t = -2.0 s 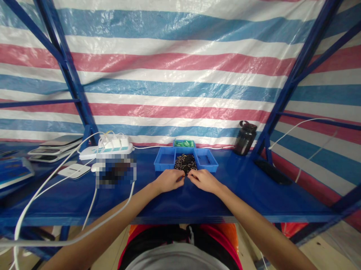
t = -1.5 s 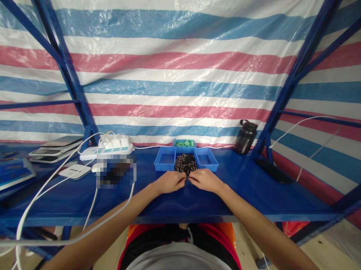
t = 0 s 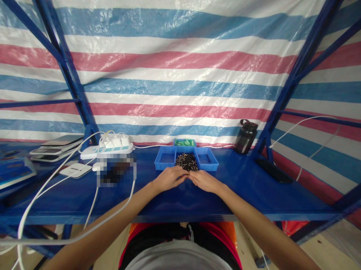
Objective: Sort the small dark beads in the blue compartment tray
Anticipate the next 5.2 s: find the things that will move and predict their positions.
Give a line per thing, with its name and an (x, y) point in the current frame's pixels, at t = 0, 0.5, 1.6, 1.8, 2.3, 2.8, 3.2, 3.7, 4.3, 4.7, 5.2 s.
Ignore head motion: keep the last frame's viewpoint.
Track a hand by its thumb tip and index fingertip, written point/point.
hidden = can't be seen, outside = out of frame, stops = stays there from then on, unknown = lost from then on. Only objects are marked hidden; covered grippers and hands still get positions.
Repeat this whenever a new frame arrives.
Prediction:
small bunch of dark beads: hidden (190, 175) (204, 158) stops
left hand: (186, 178)/(189, 176) (187, 181)/(185, 182) (186, 176)/(183, 175) (185, 178)/(182, 177) (184, 178)/(184, 176) (184, 179)/(188, 175) (184, 180)/(188, 176) (183, 179)/(187, 175) stops
right hand: (190, 177)/(191, 182) (190, 178)/(190, 178) (204, 163)/(199, 154) (206, 160)/(202, 153) (193, 176)/(190, 171) (193, 176)/(191, 174) (193, 176)/(191, 174) (194, 177)/(190, 175) (190, 179)/(188, 178) stops

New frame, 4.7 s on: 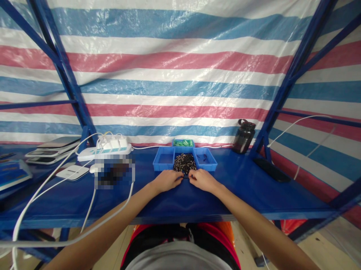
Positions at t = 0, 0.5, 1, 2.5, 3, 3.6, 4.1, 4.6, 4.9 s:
right hand: (192, 179)/(190, 179) (191, 179)/(189, 179) (190, 177)/(190, 177) (187, 180)/(186, 179) (188, 177)/(187, 178) (189, 179)/(188, 178) (190, 176)/(189, 175) (188, 180)/(184, 176) (189, 179)/(184, 176)

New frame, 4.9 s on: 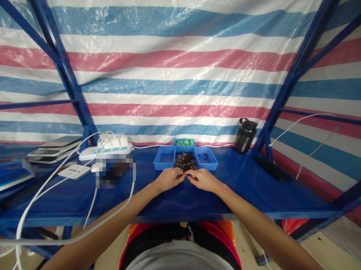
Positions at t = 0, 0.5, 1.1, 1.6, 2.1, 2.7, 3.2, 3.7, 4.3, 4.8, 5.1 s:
right hand: (190, 178)/(185, 175) (190, 178)/(189, 178) (191, 181)/(190, 180) (191, 179)/(189, 178) (191, 179)/(190, 179) (190, 181)/(190, 182) (189, 178)/(188, 179) stops

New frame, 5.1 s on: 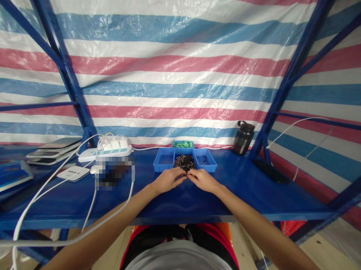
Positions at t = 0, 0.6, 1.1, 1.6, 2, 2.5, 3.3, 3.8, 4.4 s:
left hand: (185, 178)/(187, 177) (184, 181)/(185, 181) (186, 182)/(186, 183) (184, 181)/(183, 183) (182, 178)/(181, 178) (181, 178)/(184, 169) (182, 174)/(184, 167) (182, 174)/(184, 170) (183, 175)/(183, 175)
right hand: (189, 177)/(187, 178) (188, 179)/(187, 181) (188, 183)/(189, 183) (189, 180)/(188, 178) (197, 165)/(198, 163) (190, 180)/(187, 178) stops

